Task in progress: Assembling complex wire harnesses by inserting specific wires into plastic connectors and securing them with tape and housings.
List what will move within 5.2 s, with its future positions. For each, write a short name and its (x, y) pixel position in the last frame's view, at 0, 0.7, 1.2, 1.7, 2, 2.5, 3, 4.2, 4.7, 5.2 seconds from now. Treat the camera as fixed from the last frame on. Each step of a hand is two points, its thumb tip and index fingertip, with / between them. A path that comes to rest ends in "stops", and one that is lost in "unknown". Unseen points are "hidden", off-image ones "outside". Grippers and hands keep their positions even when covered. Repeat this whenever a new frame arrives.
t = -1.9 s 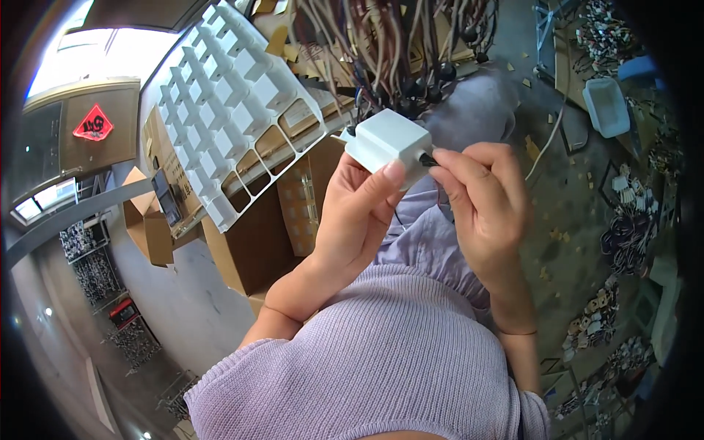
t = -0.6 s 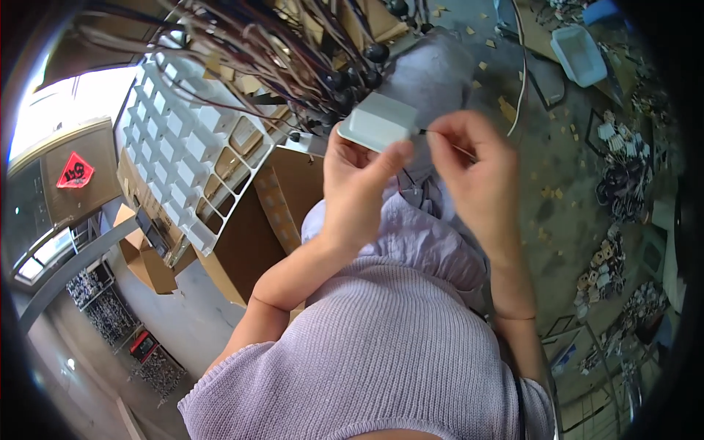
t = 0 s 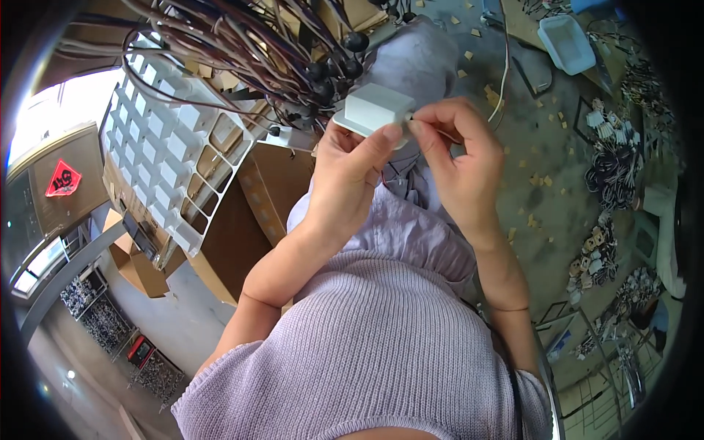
white plastic housing with yellow rim: (374, 112) (393, 118) (474, 122) (471, 125) (468, 130) (477, 129) (481, 133) (439, 130) (458, 110) (462, 113)
red and white wire with black tips: (445, 134) (437, 144) (427, 151) (439, 159) (444, 163) (425, 182) (470, 190) (392, 161) (377, 152) (383, 150)
left hand: (389, 127)/(375, 103) (402, 137)/(397, 131) (408, 144)/(408, 140) (417, 152)/(423, 141) (418, 154)/(430, 146) (352, 118)/(462, 155) (391, 156)/(476, 160) (386, 170)/(387, 156) (389, 163)/(393, 150) (396, 155)/(398, 140)
right hand: (421, 124)/(424, 121) (409, 164)/(413, 119) (441, 156)/(450, 137) (449, 160)/(454, 164) (456, 165)/(462, 168) (439, 182)/(448, 182) (442, 184)/(449, 184) (402, 160)/(409, 160) (181, 60)/(184, 57) (262, 20)/(269, 15)

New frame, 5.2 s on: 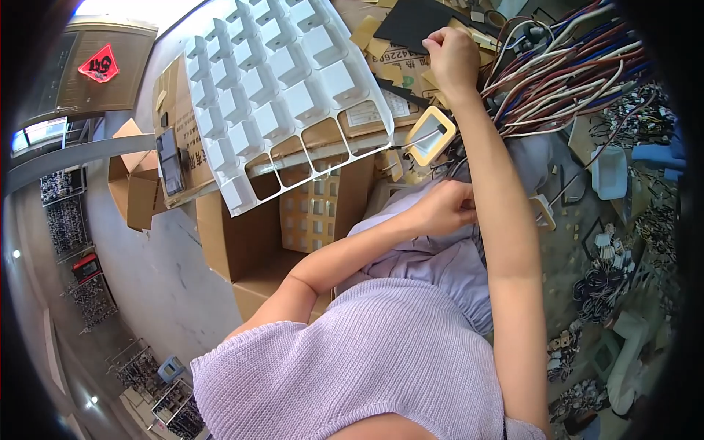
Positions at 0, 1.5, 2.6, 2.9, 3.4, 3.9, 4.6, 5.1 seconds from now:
white plastic housing with yellow rim: (541, 211) hidden (555, 210) (544, 206) (540, 196) (529, 199) (501, 226) (478, 245)
red and white wire with black tips: (471, 209) (480, 217) (557, 175) (508, 225) (512, 228) (519, 214) (495, 210) (422, 323)
black foam tape piece: hidden hidden (511, 200) (520, 242) (515, 236) (509, 214) (516, 217) (445, 306)
left hand: (480, 218)/(485, 207) (474, 218)/(478, 213) (468, 203)/(470, 201) (500, 223)/(496, 223) (508, 228)/(504, 228) (512, 210)/(491, 211) (502, 224)/(514, 197) (493, 236)/(502, 223)
right hand: (425, 39)/(433, 39) (408, 25)/(405, 27) (506, 208)/(514, 194) (521, 237)/(527, 228) (517, 228)/(527, 221) (516, 227)/(539, 209) (515, 232)/(532, 209) (459, 310)/(475, 303)

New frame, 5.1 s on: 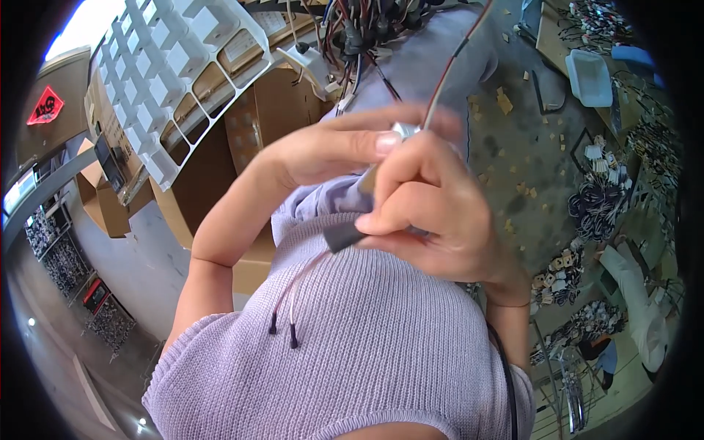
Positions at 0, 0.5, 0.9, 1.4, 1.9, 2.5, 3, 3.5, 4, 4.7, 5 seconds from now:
white plastic housing with yellow rim: (394, 145) (351, 185) (375, 225) (368, 246) (363, 252) (376, 85) (409, 100) (410, 110) (328, 153) (319, 80) (319, 80)
red and white wire with black tips: (313, 262) (413, 143) (508, 129) (496, 144) (499, 138) (389, 116) (411, 138) (403, 134) (375, 159) (217, 206) hidden
black foam tape piece: (344, 235) (365, 222) (379, 214) (392, 225) (391, 229) (378, 28) (420, 49) hidden hidden hidden hidden
left hand: (394, 123)/(435, 116) (383, 182)/(408, 152) (375, 241)/(409, 205) (389, 260)/(401, 238) (387, 257)/(400, 239) (391, 61)/(405, 39) (427, 79)/(434, 64) (421, 92)/(439, 84) (327, 252)/outside unknown
right hand: (372, 238)/(387, 225) (464, 136)/(466, 128) (431, 222)/(425, 201) (416, 233)/(426, 226) (422, 215)/(427, 206) (371, 159)/(392, 158) (412, 181)/(386, 186) (379, 193)/(383, 170) (339, 264)/(364, 252) unknown

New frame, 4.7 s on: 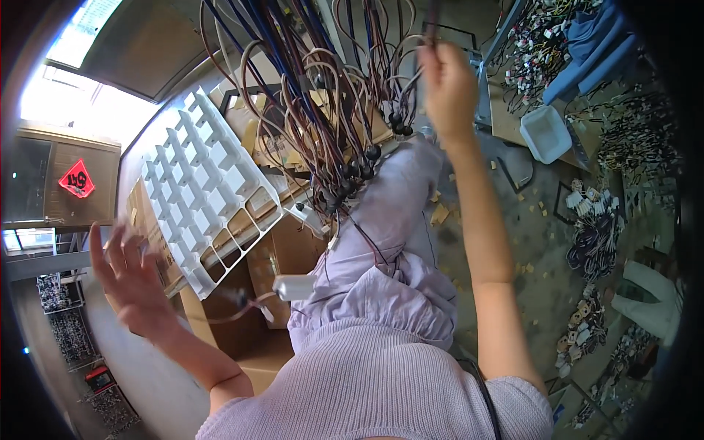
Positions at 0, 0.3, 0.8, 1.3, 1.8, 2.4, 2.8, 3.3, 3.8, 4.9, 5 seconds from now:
white plastic housing with yellow rim: (242, 181) (242, 181) (242, 181) (242, 181) (242, 181) (245, 179) (248, 191) (260, 208) (296, 226) (378, 211) (366, 202)
red and white wire with black tips: hidden hidden (450, 37) (517, 187) (353, 241) (299, 150) (302, 150) (374, 153) (333, 221) (354, 239) (365, 244)
left hand: (119, 308)/(98, 244) (295, 228)/(290, 213) (433, 177)/(455, 160) (448, 262)/(454, 252) (320, 263)/(317, 260) (263, 187)/(234, 168) (257, 192)/(223, 185) (250, 218)/(254, 197) (297, 245)/(293, 210) (330, 263)/(338, 260) (341, 262)/(348, 260)
right hand: (427, 51)/(429, 52) (437, 73)/(452, 64) (464, 45)/(453, 45) (585, 74)/(577, 81) (381, 246)/(401, 235) (285, 220)/(288, 214) (289, 213)/(288, 207) (317, 215)/(298, 203) (342, 222)/(336, 212) (399, 255)/(384, 211) (373, 264)/(366, 228)

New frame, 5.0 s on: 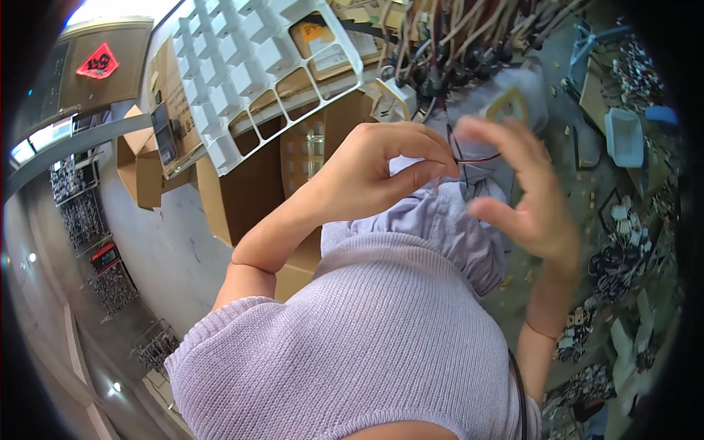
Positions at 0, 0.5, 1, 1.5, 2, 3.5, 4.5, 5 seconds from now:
white plastic housing with yellow rim: (508, 110) (544, 136) (538, 137) (521, 135) (520, 135) (488, 122) hidden hidden
red and white wire with black tips: (475, 159) (479, 160) (482, 155) (466, 169) (507, 180) (395, 145) (464, 172) (464, 165)
left hand: (437, 169)/(445, 171) (456, 153)/(460, 141) (459, 146)/(465, 131) (401, 88)/(507, 154) (448, 159)/(511, 155) (420, 147)/(419, 137) (445, 173)/(446, 170) (444, 165)/(443, 164)
right hand: (476, 189)/(483, 139) (487, 164)/(495, 171) (495, 160)/(498, 160) (483, 170)/(491, 169) (485, 166)/(490, 168) (365, 99)/(362, 84) outside outside

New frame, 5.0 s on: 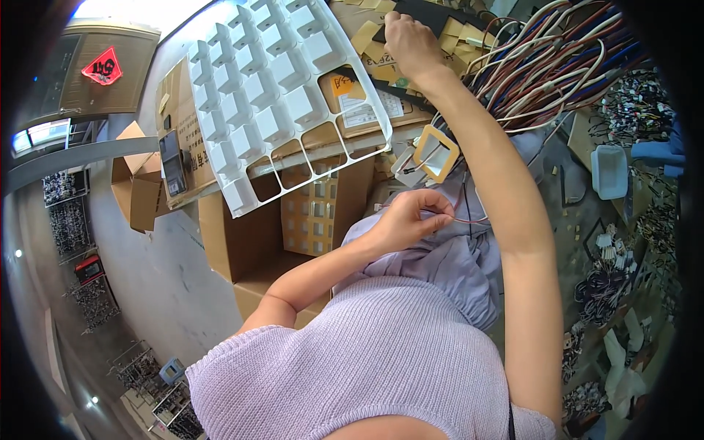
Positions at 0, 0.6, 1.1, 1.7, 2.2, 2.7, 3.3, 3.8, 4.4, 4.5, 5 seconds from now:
white plastic housing with yellow rim: hidden (490, 207) (498, 203) (508, 196) (511, 206) (497, 228) (481, 250) (443, 262) (445, 242) (443, 264) (443, 317)
red and white wire with black tips: (468, 221) (475, 221) (488, 221) (487, 218) (509, 209) (467, 199) (390, 301) (478, 250) (494, 215) (420, 283) (468, 309)
black foam tape piece: (382, 33) (460, 190) (496, 232) (492, 225) (490, 218) (491, 206) (411, 292) (413, 279) (457, 240) (452, 267) (456, 307)
left hand: (450, 221)/(449, 220) (460, 223)/(457, 222) (487, 222)/(478, 223) (486, 224)/(481, 223) (482, 221)/(471, 211) (476, 218)/(486, 189) (481, 259)/(493, 251) (443, 270)/(461, 256) (468, 247)/(472, 238) (463, 267)/(468, 255) (450, 327)/(459, 311)
right hand: (393, 32)/(397, 25) (470, 179)/(476, 149) (499, 223)/(500, 213) (491, 221)/(498, 205) (502, 216)/(523, 196) (491, 221)/(503, 198) (425, 297)/(427, 289) (499, 245)/(502, 237) (532, 227)/(533, 200) (491, 266)/(490, 239) (478, 306)/(482, 302)

